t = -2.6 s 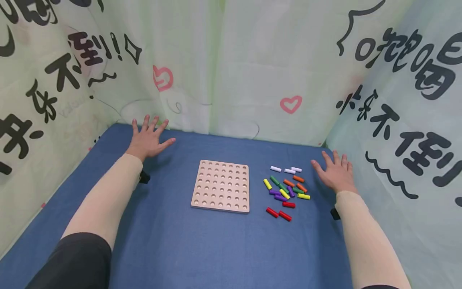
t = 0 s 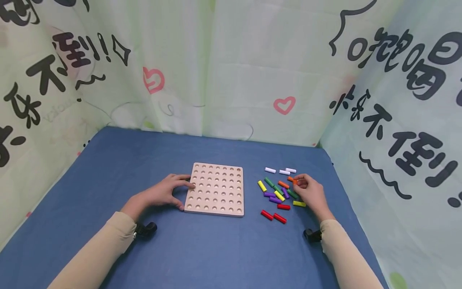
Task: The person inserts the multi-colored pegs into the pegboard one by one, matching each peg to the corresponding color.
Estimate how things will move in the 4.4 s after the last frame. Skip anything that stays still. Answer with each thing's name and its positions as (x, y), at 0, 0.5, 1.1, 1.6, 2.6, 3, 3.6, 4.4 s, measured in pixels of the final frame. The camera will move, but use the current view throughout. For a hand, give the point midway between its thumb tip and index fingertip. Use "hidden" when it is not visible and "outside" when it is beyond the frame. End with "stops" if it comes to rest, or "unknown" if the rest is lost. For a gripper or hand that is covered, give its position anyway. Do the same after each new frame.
orange peg: hidden (275, 186) (244, 205) (241, 207) stops
right hand: (298, 182) (281, 181) (250, 201) (248, 203) (245, 207) (245, 209) (245, 207) (245, 201)

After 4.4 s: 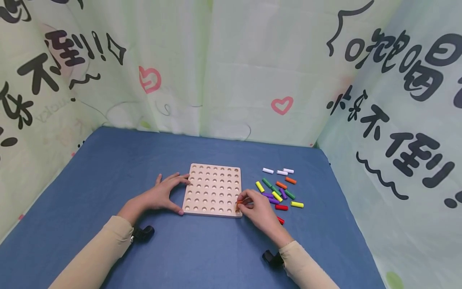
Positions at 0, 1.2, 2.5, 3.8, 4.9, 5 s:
orange peg: (238, 206) (238, 166) stops
right hand: (243, 202) (247, 164) (245, 167) (281, 177) (286, 181) (285, 180)

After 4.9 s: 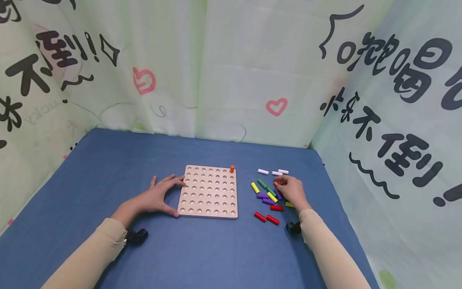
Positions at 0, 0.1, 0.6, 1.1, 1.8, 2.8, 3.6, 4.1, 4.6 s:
orange peg: (276, 184) (276, 183) (268, 178) (252, 175) (233, 166) (226, 169) stops
right hand: (281, 181) (281, 181) (274, 175) (261, 171) (244, 162) (234, 165) (234, 168) (243, 167) (267, 169)

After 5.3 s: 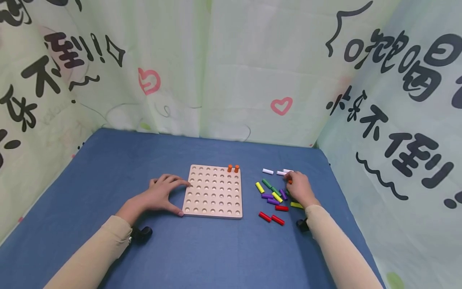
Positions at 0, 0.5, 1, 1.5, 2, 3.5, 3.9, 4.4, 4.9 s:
orange peg: hidden hidden (293, 180) (287, 184) (277, 178) (234, 164) (227, 163) (223, 166) (223, 168)
right hand: (291, 180) (297, 184) (295, 181) (293, 179) (284, 174) (244, 160) (237, 161) (232, 162) (231, 163)

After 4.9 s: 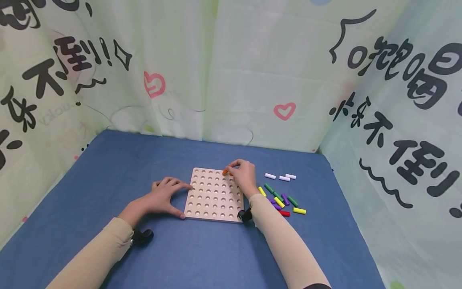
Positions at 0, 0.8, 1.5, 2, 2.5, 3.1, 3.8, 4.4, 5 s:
green peg: hidden hidden hidden hidden (267, 185) (267, 184) (259, 174) (248, 172) (240, 178)
right hand: (234, 167) (233, 168) (248, 168) (262, 174) (273, 182) (273, 183) (264, 174) (253, 173) (248, 174)

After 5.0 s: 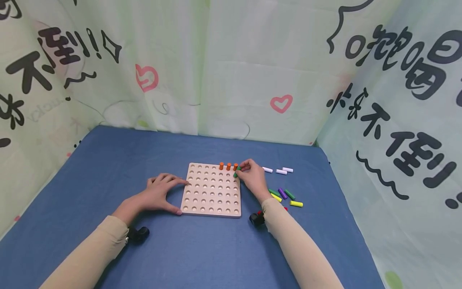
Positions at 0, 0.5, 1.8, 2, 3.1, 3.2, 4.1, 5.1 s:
green peg: hidden hidden hidden hidden (274, 192) (274, 189) (242, 162) (228, 175)
right hand: (244, 169) (243, 171) (271, 180) (276, 183) (280, 189) (280, 187) (247, 163) (233, 175)

